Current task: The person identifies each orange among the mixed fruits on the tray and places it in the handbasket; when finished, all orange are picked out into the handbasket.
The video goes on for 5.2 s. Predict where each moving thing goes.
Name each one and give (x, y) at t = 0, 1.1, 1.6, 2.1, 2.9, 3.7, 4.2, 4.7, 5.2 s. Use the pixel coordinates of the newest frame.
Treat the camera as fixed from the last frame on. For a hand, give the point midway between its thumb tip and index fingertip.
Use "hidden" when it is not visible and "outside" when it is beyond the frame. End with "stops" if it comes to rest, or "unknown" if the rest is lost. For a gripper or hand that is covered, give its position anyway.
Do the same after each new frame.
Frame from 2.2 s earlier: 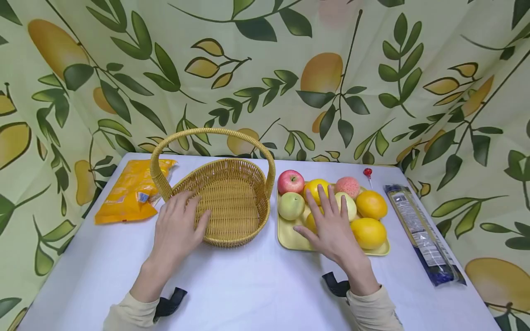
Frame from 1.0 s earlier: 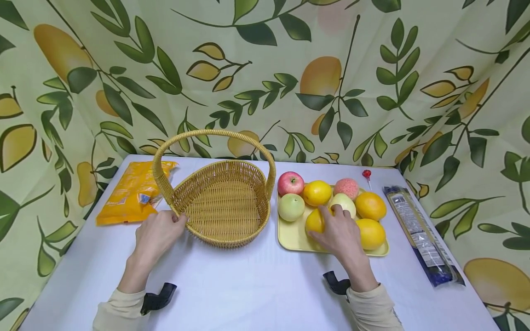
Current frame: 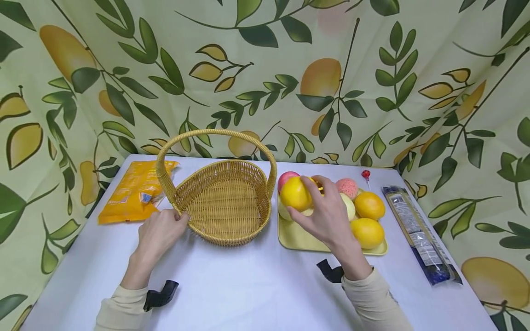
yellow-orange citrus fruit: (296, 193) (243, 208) stops
yellow-orange citrus fruit: (368, 233) (368, 233) (368, 233) (364, 232) (359, 231) (283, 206) (223, 210) (214, 219) (214, 220)
right hand: (298, 197) (243, 208) (250, 204) (347, 213) (364, 232) (286, 210) (221, 214) (210, 223) (212, 224)

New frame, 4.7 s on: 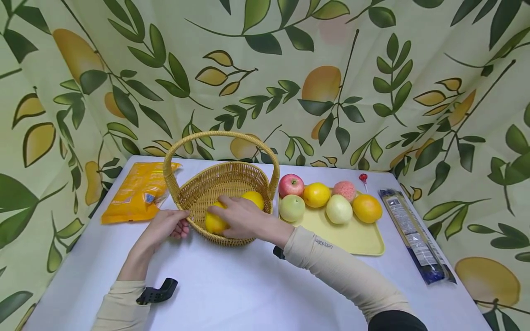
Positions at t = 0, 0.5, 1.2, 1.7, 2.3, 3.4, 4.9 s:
deep orange citrus fruit: (367, 208) (367, 208) (367, 208) (367, 208) (363, 207) (326, 189) (219, 173)
right hand: (214, 223) (216, 224) (289, 201) (368, 191) (366, 205) (330, 189) (227, 171)

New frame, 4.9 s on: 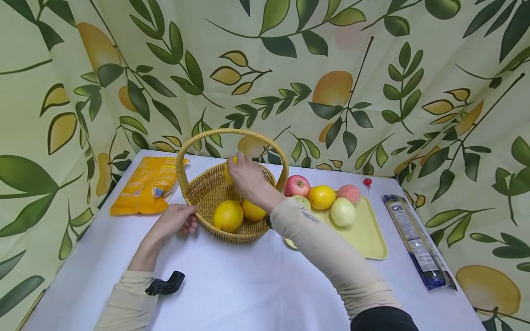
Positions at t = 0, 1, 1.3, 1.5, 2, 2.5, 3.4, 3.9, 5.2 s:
deep orange citrus fruit: (232, 170) hidden hidden hidden (258, 178) stops
right hand: (236, 169) (245, 179) (244, 177) (239, 176) (239, 183) (294, 186) (321, 195) stops

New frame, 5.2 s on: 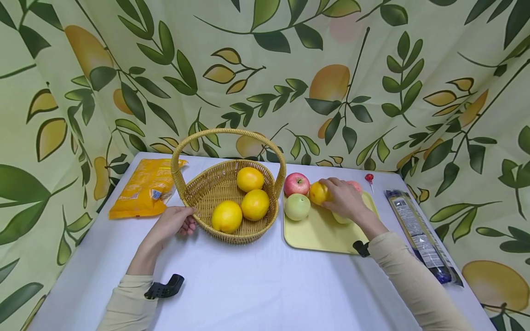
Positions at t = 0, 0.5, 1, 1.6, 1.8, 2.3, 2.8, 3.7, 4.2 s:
yellow-orange citrus fruit: (320, 193) (323, 188) (315, 187) (302, 190) (296, 191) (269, 193) (235, 189) (213, 178) (216, 181)
right hand: (324, 193) (328, 188) (319, 188) (307, 194) (300, 194) (272, 197) (235, 193) (212, 178) (214, 180)

